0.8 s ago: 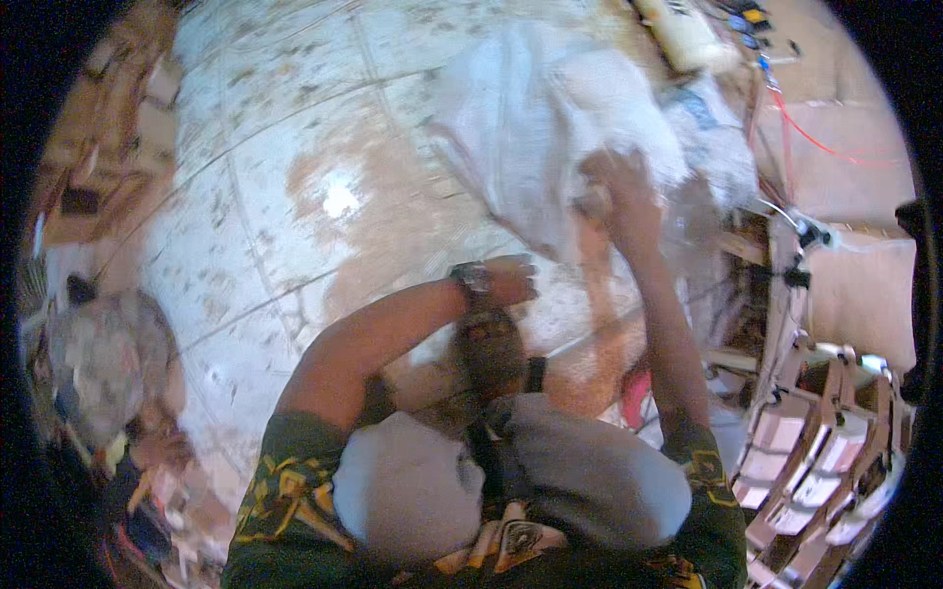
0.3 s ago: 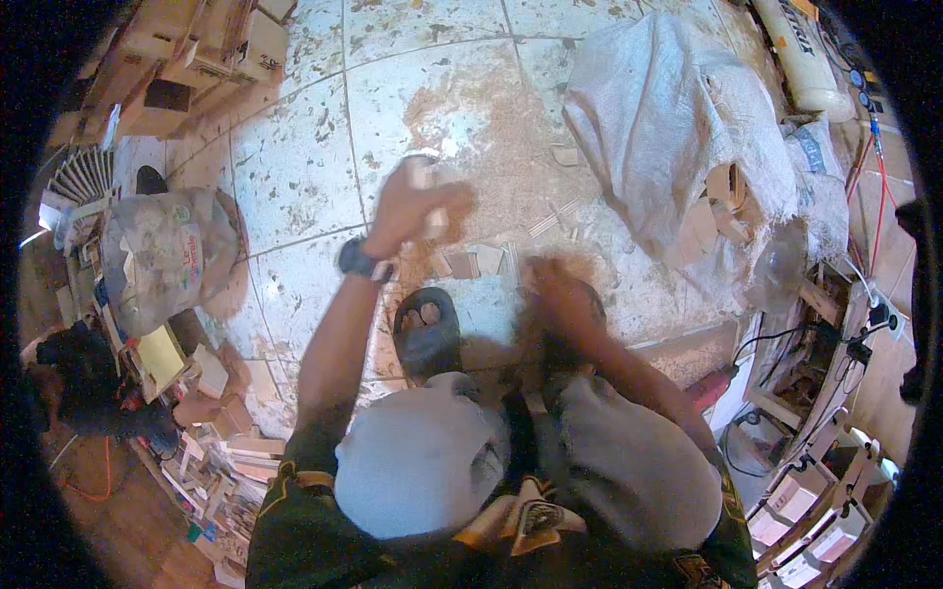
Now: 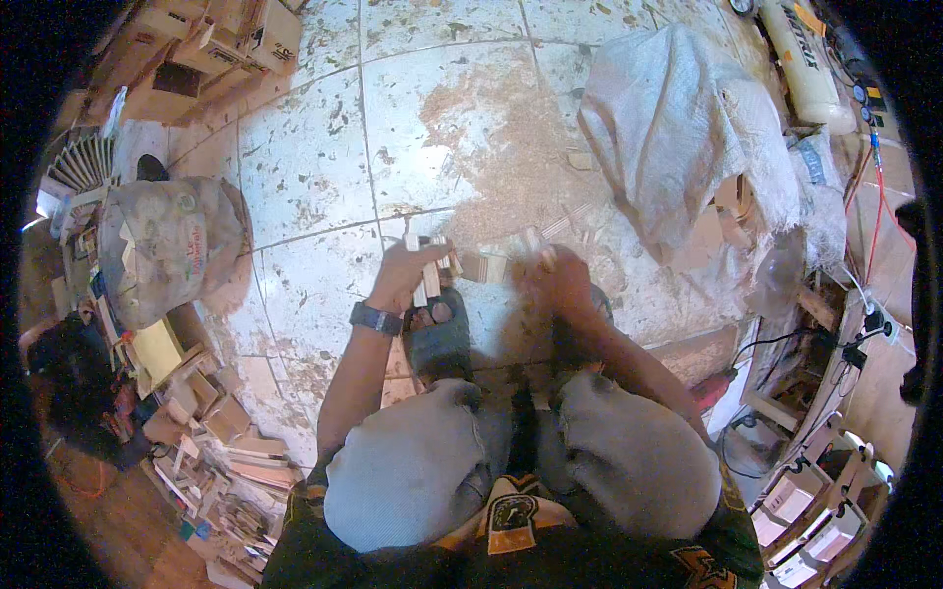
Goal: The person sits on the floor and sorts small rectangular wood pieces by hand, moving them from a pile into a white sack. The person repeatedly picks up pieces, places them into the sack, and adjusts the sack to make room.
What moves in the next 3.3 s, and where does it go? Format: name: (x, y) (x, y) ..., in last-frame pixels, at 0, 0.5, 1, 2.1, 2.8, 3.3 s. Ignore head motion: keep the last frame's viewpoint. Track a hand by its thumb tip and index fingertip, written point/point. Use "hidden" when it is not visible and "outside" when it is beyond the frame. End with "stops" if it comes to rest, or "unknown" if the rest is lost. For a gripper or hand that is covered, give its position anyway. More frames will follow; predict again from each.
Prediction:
white woven sack: (681, 147) (681, 147) (681, 147) (681, 147) (798, 207) (771, 169)
bunch of small wood pieces: (429, 269) (449, 277) (478, 272) (694, 159) hidden hidden
bunch of small wood pieces: (530, 250) (550, 231) (543, 258) hidden hidden hidden
left hand: (447, 249)/(445, 250) (464, 258)/(462, 255) (495, 257)/(500, 249) (699, 177)/(680, 118) (709, 97)/(692, 68) outside/(635, 7)
right hand: (535, 266)/(546, 251) (552, 252)/(562, 231) (545, 282)/(552, 266) (708, 271)/(725, 272) (896, 297)/(896, 279) (896, 312)/(909, 308)

